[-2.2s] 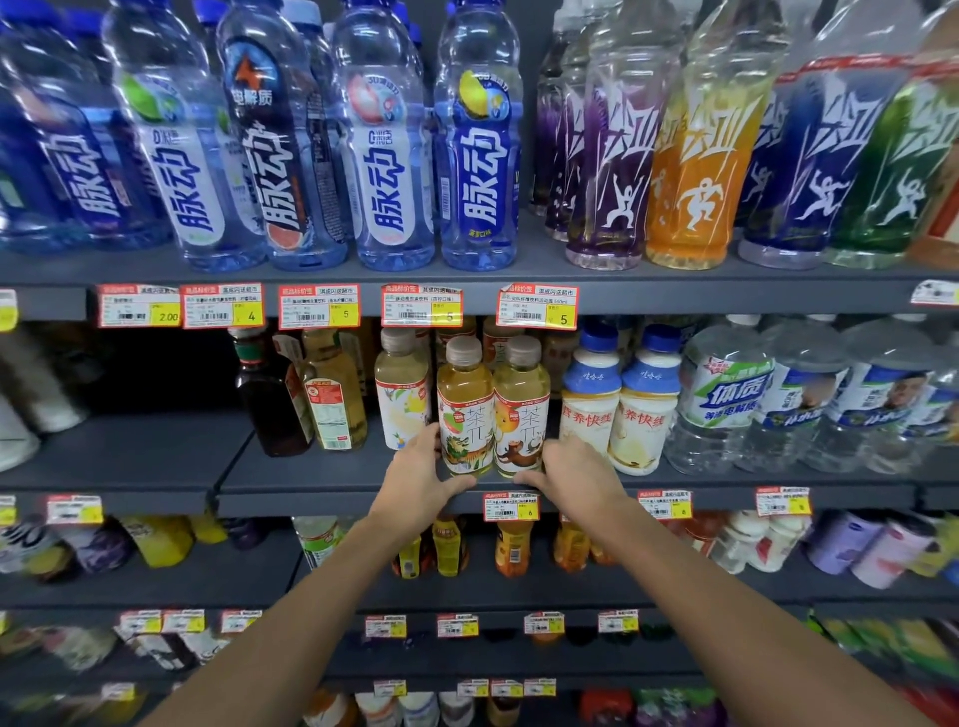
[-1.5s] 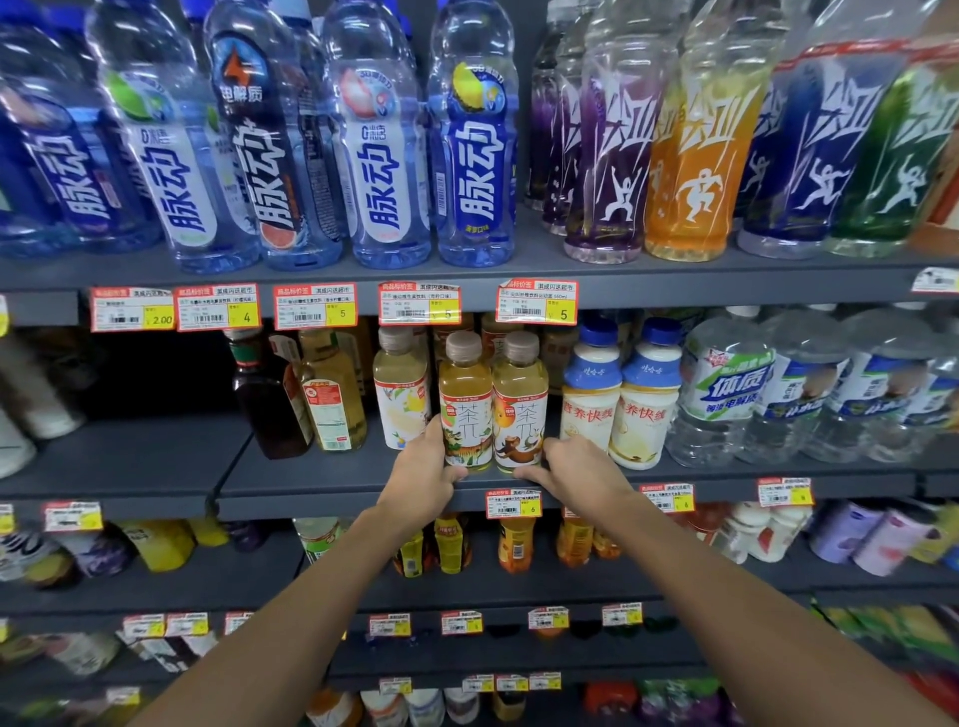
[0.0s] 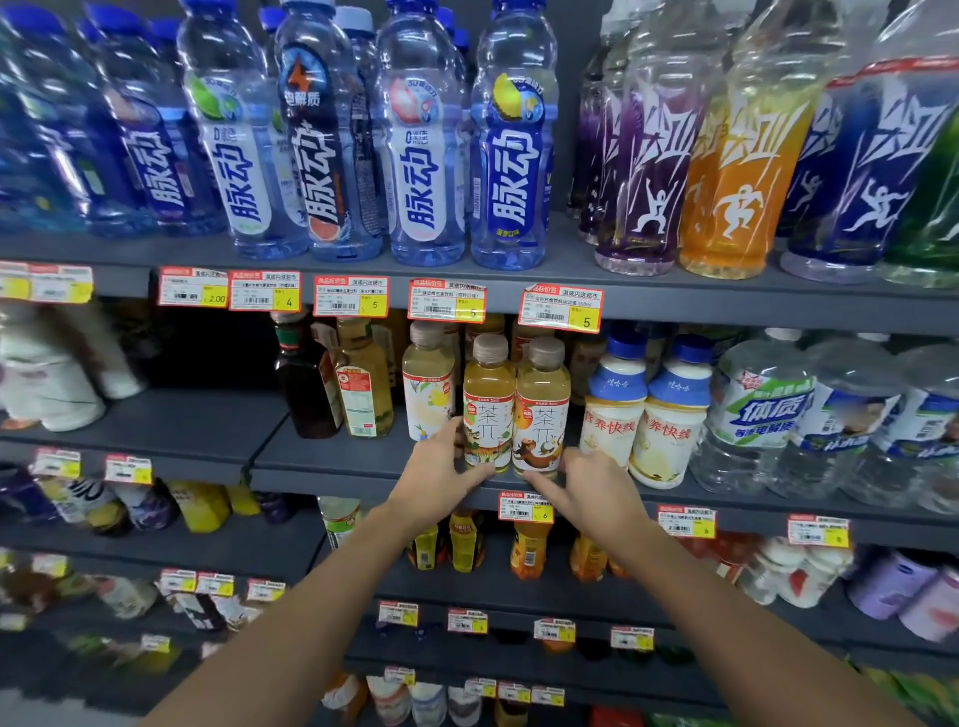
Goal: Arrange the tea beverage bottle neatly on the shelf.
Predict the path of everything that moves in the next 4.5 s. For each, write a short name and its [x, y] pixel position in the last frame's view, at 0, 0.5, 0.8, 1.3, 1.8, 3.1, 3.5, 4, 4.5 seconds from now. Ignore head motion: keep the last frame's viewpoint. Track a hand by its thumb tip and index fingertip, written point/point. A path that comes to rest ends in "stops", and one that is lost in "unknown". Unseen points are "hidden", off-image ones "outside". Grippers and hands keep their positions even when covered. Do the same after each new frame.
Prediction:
Tea Pi bottle with cyclist label: [429, 385] [429, 385] [429, 385] [429, 385] [429, 385] [421, 398] stops
left hand: [495, 465]/[477, 425] [491, 458]/[475, 420] [488, 456]/[474, 422] [488, 459]/[472, 425] [375, 427]/[359, 413] [373, 439]/[344, 431] [369, 446]/[340, 432] [359, 449]/[342, 424] [383, 437]/[336, 405]
right hand: [527, 470]/[564, 474] [530, 470]/[560, 468] [532, 470]/[560, 467] [529, 473]/[565, 482] [413, 457]/[446, 452] [398, 445]/[430, 468] [389, 449]/[443, 453] [393, 450]/[438, 434] [397, 456]/[439, 436]

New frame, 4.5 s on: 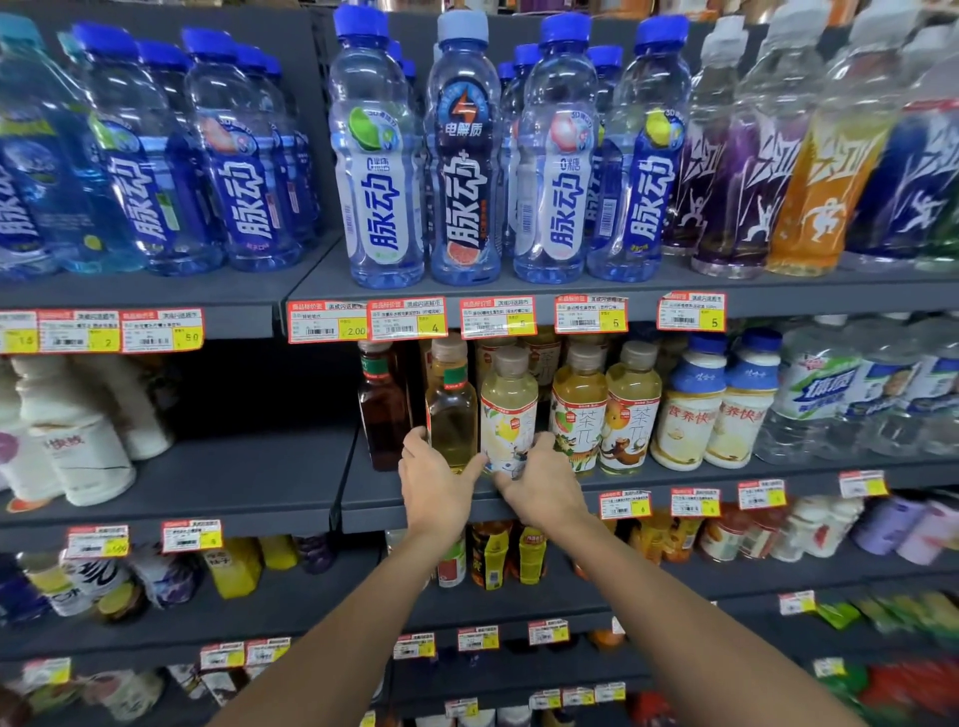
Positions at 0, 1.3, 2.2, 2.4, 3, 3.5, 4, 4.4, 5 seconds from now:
Tea Pi bottle with cyclist label: [508, 415] [511, 419] [504, 417] [506, 418] [519, 417] [487, 408] stops
left hand: [486, 455]/[424, 430] [466, 493]/[443, 432] [465, 483]/[441, 432] [464, 484]/[440, 432] [465, 483]/[437, 439] [414, 434]/[351, 420] [412, 453]/[372, 417] [398, 470]/[374, 420] [419, 459]/[371, 412]
right hand: [496, 472]/[532, 447] [495, 486]/[530, 450] [492, 479]/[533, 455] [495, 478]/[533, 458] [499, 476]/[539, 461] [446, 463]/[479, 466] [434, 467]/[470, 487] [433, 471]/[465, 496] [434, 468]/[467, 488]

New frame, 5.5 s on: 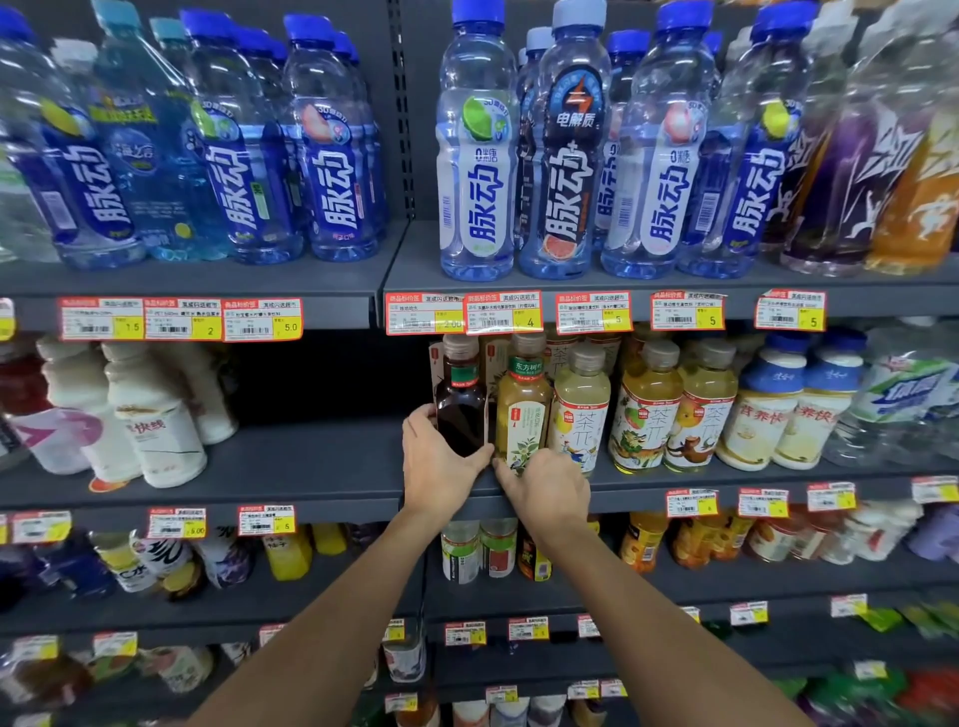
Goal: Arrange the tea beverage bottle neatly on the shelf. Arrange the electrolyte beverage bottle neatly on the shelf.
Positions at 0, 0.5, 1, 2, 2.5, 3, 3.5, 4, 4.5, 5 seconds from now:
left hand: [493, 447]/[435, 406] [464, 462]/[435, 415] [460, 480]/[436, 429] [463, 482]/[438, 429] [463, 482]/[439, 431] [460, 485]/[438, 432] [463, 488]/[440, 428] [458, 490]/[433, 463] [476, 582]/[454, 556] [475, 573]/[446, 548]
right hand: [495, 457]/[531, 479] [500, 458]/[537, 485] [505, 469]/[544, 484] [498, 393]/[539, 388] [498, 396]/[541, 386] [498, 400]/[542, 388] [498, 405]/[545, 384] [525, 482]/[543, 482] [506, 559]/[526, 524] [490, 572]/[512, 557]

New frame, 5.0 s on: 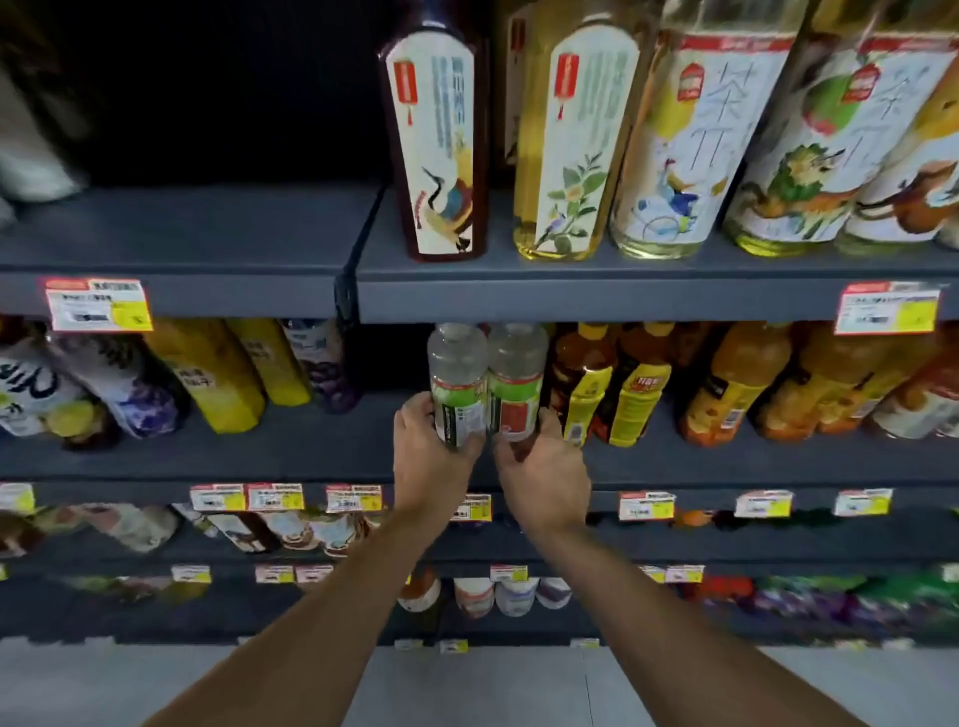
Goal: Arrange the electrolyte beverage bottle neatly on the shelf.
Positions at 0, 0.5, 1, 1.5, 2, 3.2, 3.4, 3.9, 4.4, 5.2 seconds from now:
left hand: [480, 431]/[439, 398] [481, 432]/[441, 394] [473, 452]/[444, 412] [475, 464]/[442, 430] [471, 467]/[442, 431] [465, 475]/[439, 430] stops
right hand: [502, 430]/[534, 413] [498, 420]/[542, 407] [490, 449]/[536, 424] [495, 455]/[532, 432] [492, 463]/[536, 434] [502, 472]/[521, 426] [503, 470]/[521, 428] stops

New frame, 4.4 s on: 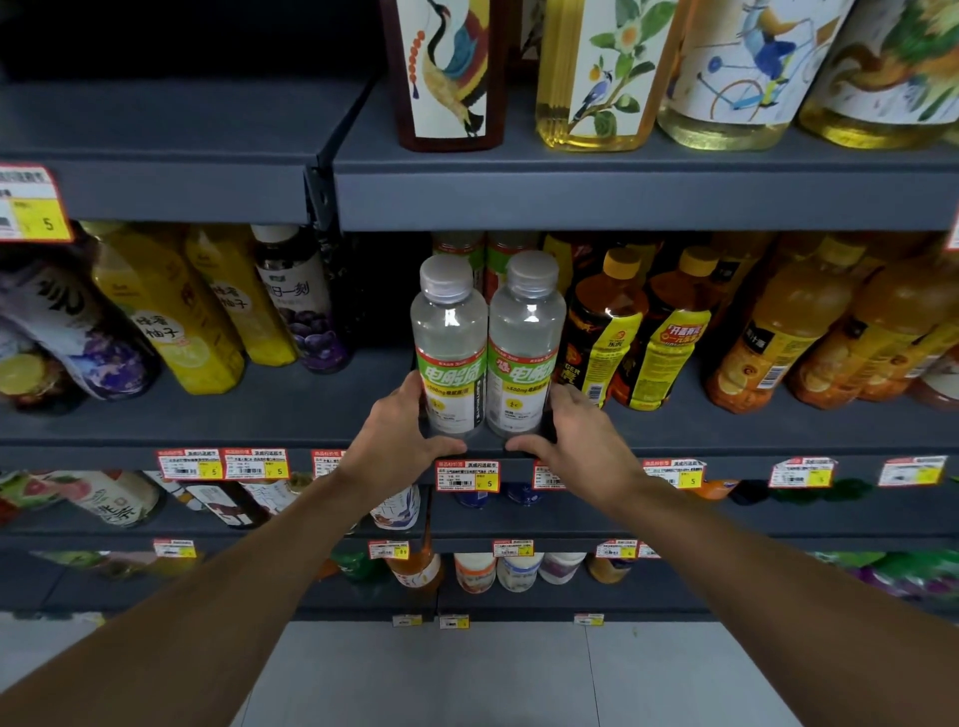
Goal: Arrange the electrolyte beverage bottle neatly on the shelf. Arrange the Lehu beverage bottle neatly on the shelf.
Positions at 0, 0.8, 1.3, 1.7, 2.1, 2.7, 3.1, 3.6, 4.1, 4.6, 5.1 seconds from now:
Lehu bottle with black and yellow label: [601, 328] [601, 328] [601, 328] [601, 328] [599, 332] [640, 363] [641, 367] [624, 366] [614, 366] [601, 366] [601, 361]
Lehu bottle with black and yellow label: [671, 330] [671, 330] [671, 330] [671, 330] [672, 330] [716, 360] [719, 362] [704, 355] [694, 359] [683, 360] [685, 360]
left hand: [464, 446]/[442, 386] [463, 442]/[440, 387] [494, 463]/[447, 439] [638, 420]/[589, 379] [615, 388]/[552, 359] [646, 427]/[605, 411] [642, 435]/[624, 405] [645, 422]/[577, 392] [625, 436]/[576, 392] [612, 445]/[563, 390] [608, 442]/[562, 389]
right hand: [507, 438]/[536, 391] [507, 438]/[538, 393] [581, 436]/[605, 407] [655, 422]/[678, 395] [631, 389]/[677, 358] [665, 425]/[695, 396] [681, 438]/[688, 389] [655, 420]/[698, 393] [653, 434]/[679, 380] [652, 444]/[669, 385] [656, 443]/[668, 389]

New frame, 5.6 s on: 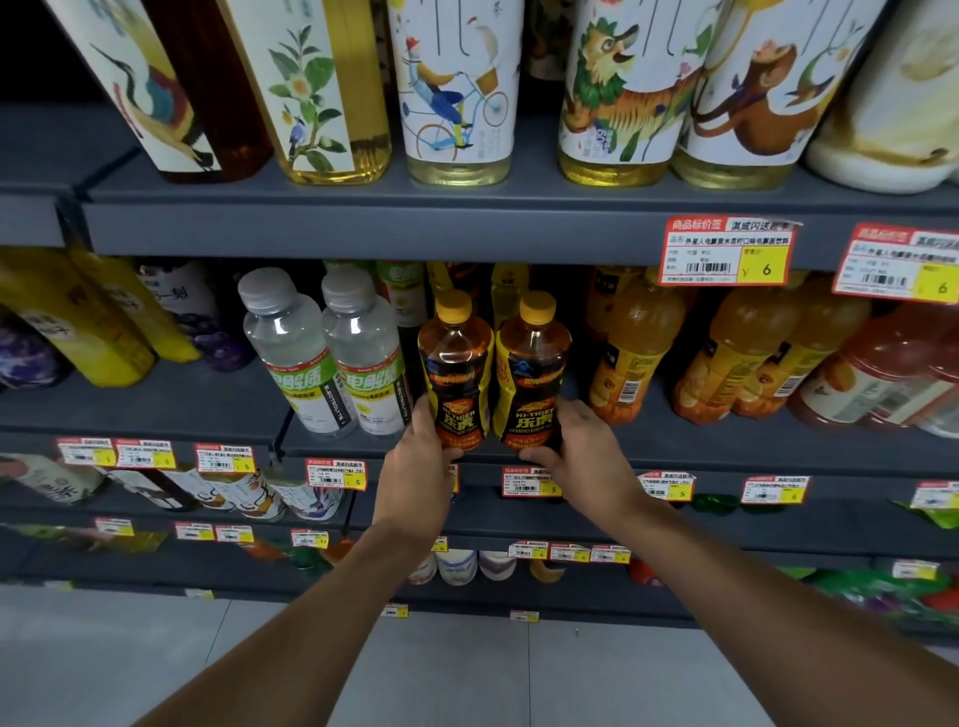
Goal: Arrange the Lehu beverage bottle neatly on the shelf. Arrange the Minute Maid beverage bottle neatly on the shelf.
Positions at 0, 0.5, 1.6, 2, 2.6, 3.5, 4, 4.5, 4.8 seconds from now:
Minute Maid orange juice bottle: [637, 349] [637, 349] [637, 349] [637, 349] [636, 355] [641, 364] [641, 368] [643, 366] [651, 364]
Minute Maid orange juice bottle: [731, 354] [731, 354] [731, 354] [731, 354] [735, 363] [714, 360] [721, 368] [725, 367] [722, 376]
left hand: [443, 453]/[427, 392] [442, 458]/[427, 393] [440, 461]/[426, 388] [505, 473]/[486, 457] [639, 408]/[575, 371] [641, 435]/[606, 387] [637, 439]/[603, 389] [643, 439]/[596, 392] [660, 436]/[614, 391]
right hand: [523, 447]/[539, 400] [519, 442]/[536, 395] [519, 442]/[539, 395] [585, 442]/[606, 408] [689, 393]/[747, 387] [671, 415]/[711, 392] [681, 440]/[711, 399] [684, 438]/[704, 392] [680, 440]/[718, 397]

